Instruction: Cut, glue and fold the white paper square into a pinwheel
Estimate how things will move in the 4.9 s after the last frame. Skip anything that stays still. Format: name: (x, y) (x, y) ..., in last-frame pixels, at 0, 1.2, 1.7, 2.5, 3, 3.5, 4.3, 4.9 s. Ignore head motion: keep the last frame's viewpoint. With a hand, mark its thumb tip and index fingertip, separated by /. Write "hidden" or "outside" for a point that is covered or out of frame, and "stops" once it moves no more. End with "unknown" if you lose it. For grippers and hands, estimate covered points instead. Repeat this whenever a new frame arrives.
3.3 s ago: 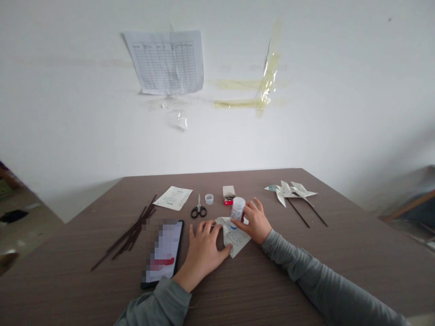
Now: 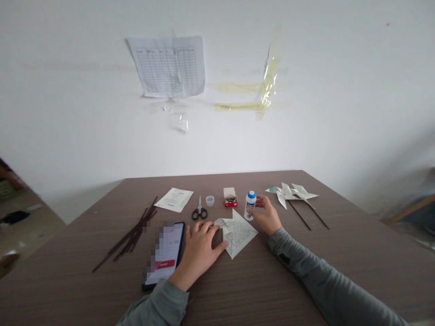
white glue bottle with blue top: (250, 206) hidden (219, 191) stops

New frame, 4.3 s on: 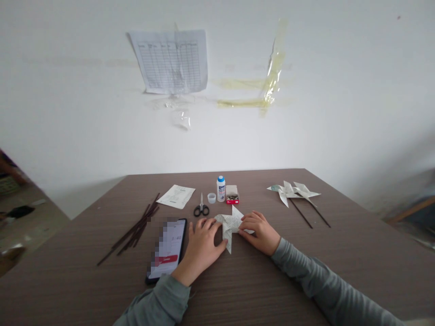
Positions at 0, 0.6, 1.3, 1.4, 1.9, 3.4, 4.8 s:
right hand: (239, 231)/(236, 235) (240, 226)/(234, 223) (240, 227)/(233, 228) stops

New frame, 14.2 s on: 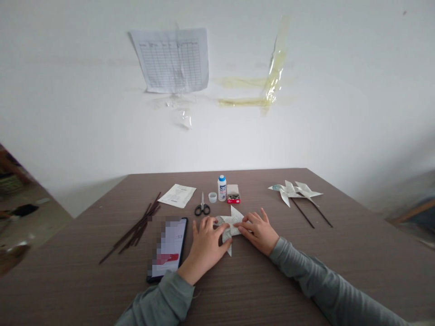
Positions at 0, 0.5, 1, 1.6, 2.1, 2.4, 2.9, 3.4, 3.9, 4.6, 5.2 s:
left hand: (225, 240)/(228, 227) (225, 240)/(230, 228) (224, 239)/(230, 225) (217, 235)/(226, 221) (210, 231)/(224, 218) (211, 230)/(223, 220) (214, 230)/(221, 224) (222, 236)/(225, 223) (220, 234)/(222, 221) stops
right hand: (238, 227)/(230, 227) (236, 229)/(231, 230) (239, 226)/(232, 229) (248, 222)/(240, 223) (249, 229)/(236, 227) (252, 224)/(241, 227) (248, 230)/(242, 231) (244, 230)/(241, 231) (242, 210)/(238, 211) (228, 196)/(214, 189) (235, 191)/(217, 184)

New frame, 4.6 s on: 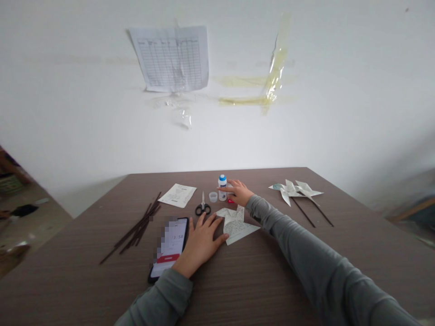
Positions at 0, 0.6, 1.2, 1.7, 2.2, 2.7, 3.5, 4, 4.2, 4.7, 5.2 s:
white glue bottle with blue top: (223, 188) (226, 184) (254, 195) (253, 202) (242, 205) (238, 207) (241, 208) (241, 208) (241, 208) (242, 207) hidden
right hand: (229, 195)/(215, 189) (236, 190)/(218, 183) (258, 196)/(246, 185) (241, 206)/(248, 208) (234, 212)/(242, 214) (232, 217)/(240, 218) stops

